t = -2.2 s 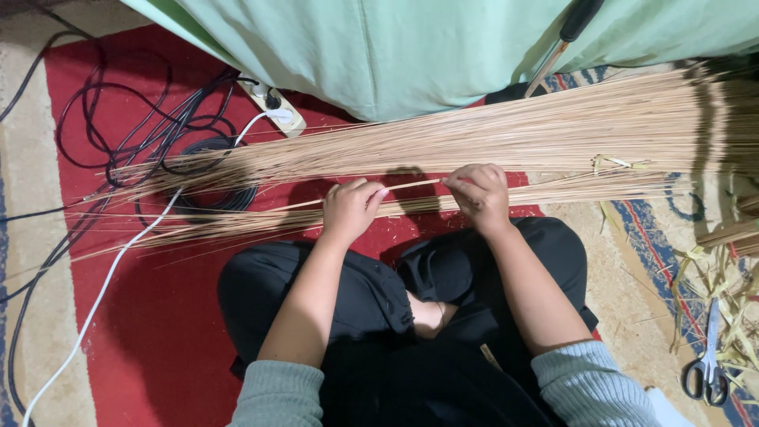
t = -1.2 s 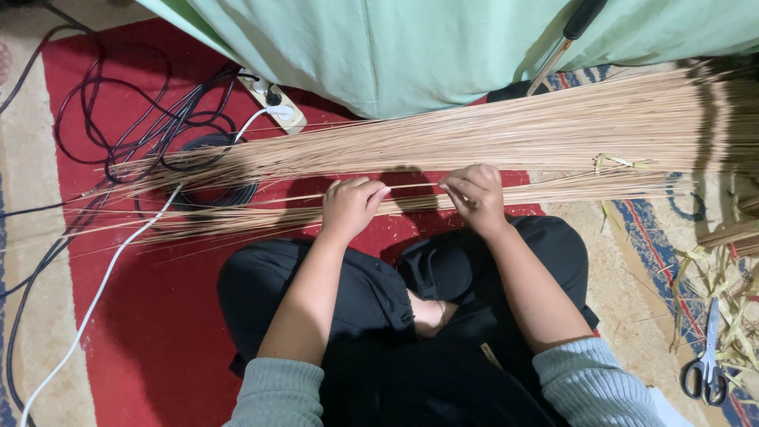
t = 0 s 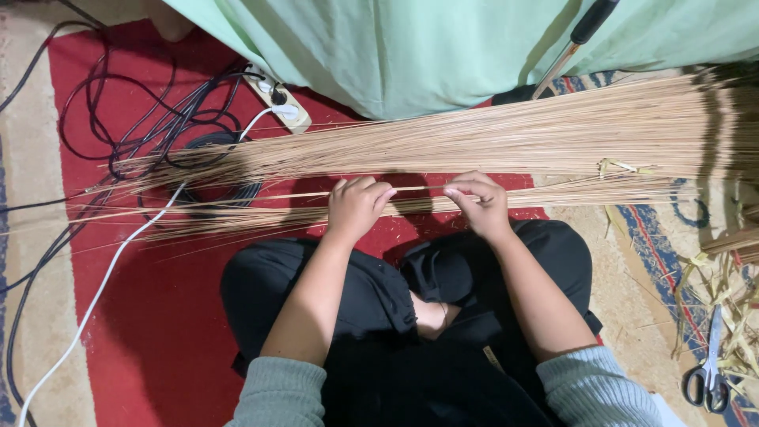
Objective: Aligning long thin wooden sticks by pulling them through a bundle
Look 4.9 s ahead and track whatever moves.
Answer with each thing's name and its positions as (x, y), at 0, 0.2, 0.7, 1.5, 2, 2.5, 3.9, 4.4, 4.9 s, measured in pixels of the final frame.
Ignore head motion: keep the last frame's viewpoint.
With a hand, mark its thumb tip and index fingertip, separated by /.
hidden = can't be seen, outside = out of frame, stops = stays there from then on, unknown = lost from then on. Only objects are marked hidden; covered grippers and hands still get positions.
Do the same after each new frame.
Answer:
left hand: (391, 193)/(388, 192) (389, 193)/(387, 191) (404, 202)/(401, 200) (409, 193)/(404, 193) (394, 200)/(391, 197) (383, 196)/(380, 193) (383, 201)/(382, 199) (383, 200)/(383, 199) (386, 195)/(376, 197)
right hand: (446, 192)/(446, 189) (470, 174)/(469, 172) (428, 204)/(418, 195) (429, 193)/(427, 188) (436, 198)/(434, 194) (445, 195)/(444, 190) (438, 197)/(437, 193) (438, 196)/(437, 193) (453, 190)/(451, 185)

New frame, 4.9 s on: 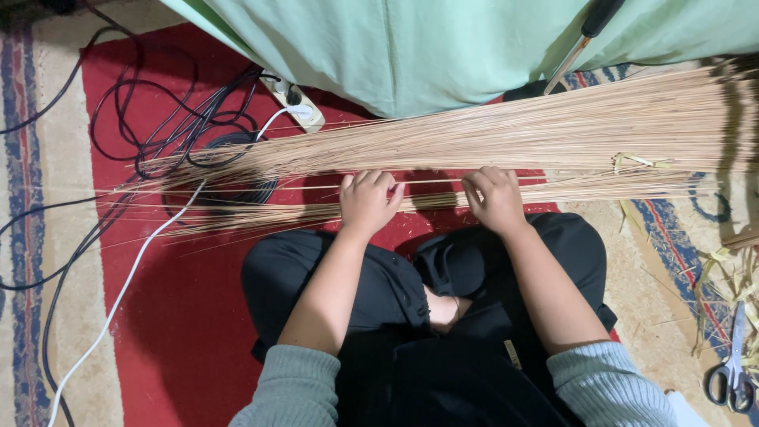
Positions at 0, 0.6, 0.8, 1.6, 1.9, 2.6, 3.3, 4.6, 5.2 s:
left hand: (399, 189)/(389, 192) (400, 199)/(395, 199) (400, 199)/(397, 197) (395, 196)/(393, 197) (352, 168)/(356, 168) (390, 194)/(387, 190) (419, 196)/(416, 194) (403, 189)/(402, 186) (395, 197)/(400, 196)
right hand: (465, 184)/(463, 179) (447, 196)/(442, 191) (449, 195)/(445, 190) (453, 193)/(452, 188) (473, 184)/(474, 181) (461, 189)/(465, 187) (448, 196)/(441, 190) (466, 182)/(464, 180) (467, 183)/(462, 186)

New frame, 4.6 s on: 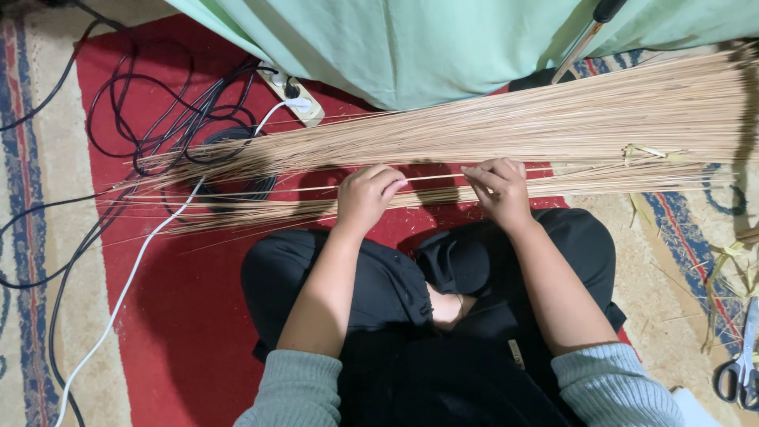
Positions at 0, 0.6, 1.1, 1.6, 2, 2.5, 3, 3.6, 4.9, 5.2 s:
left hand: (403, 183)/(402, 180) (395, 192)/(400, 190) (398, 190)/(399, 182) (398, 183)/(399, 182) (396, 175)/(391, 181) (412, 193)/(409, 192) (411, 184)/(407, 201) (408, 194)/(409, 192) (404, 198)/(410, 202) (398, 191)/(396, 193)
right hand: (468, 176)/(466, 174) (469, 177)/(464, 181) (467, 176)/(465, 175) (467, 177)/(464, 179) (465, 177)/(462, 180) (459, 180)/(458, 181) (463, 183)/(457, 186) stops

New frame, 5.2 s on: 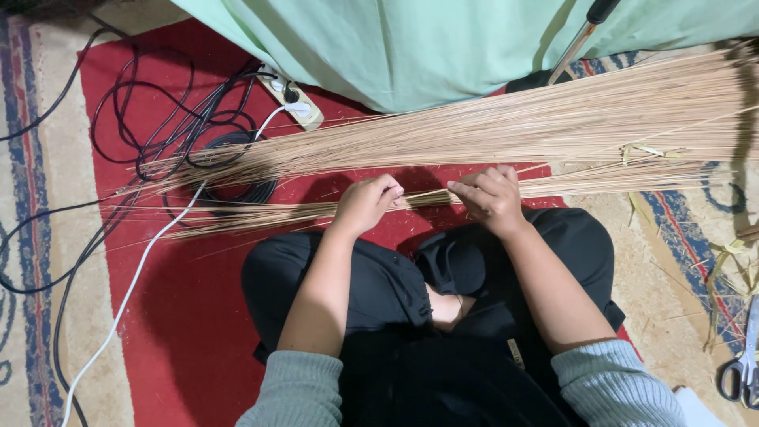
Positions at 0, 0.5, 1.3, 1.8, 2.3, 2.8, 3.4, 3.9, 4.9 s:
left hand: (398, 192)/(396, 195) (406, 196)/(403, 191) (407, 189)/(406, 186) (399, 181)/(397, 181) (410, 193)/(413, 190) (402, 182)/(401, 182) (418, 196)/(416, 194) (421, 196)/(418, 191) (415, 198)/(414, 196)
right hand: (457, 186)/(452, 189) (461, 180)/(458, 183) (458, 183)/(455, 184) (455, 184)/(453, 186) (456, 183)/(452, 184) (452, 187)/(449, 188) (443, 192)/(438, 189) (443, 191)/(441, 190) (438, 196)/(442, 197)

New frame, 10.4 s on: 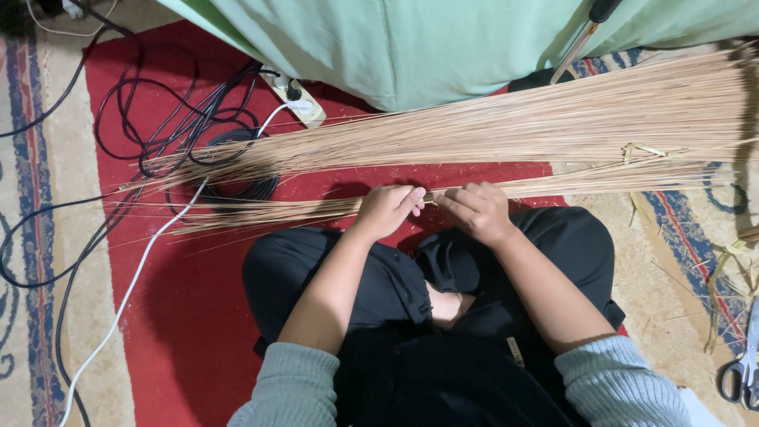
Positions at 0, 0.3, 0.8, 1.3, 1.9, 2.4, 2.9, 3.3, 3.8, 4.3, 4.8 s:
left hand: (423, 193)/(421, 206) (423, 200)/(420, 202) (430, 209)/(425, 199) (417, 199)/(415, 193) (417, 197)/(413, 193) (414, 186)/(414, 204) (415, 190)/(416, 201) (415, 201)/(410, 199) (414, 190)/(406, 201) (419, 197)/(419, 197) (418, 200)/(418, 195)
right hand: (442, 205)/(440, 201) (441, 204)/(440, 202) (441, 202)/(442, 201) (450, 192)/(445, 188) stops

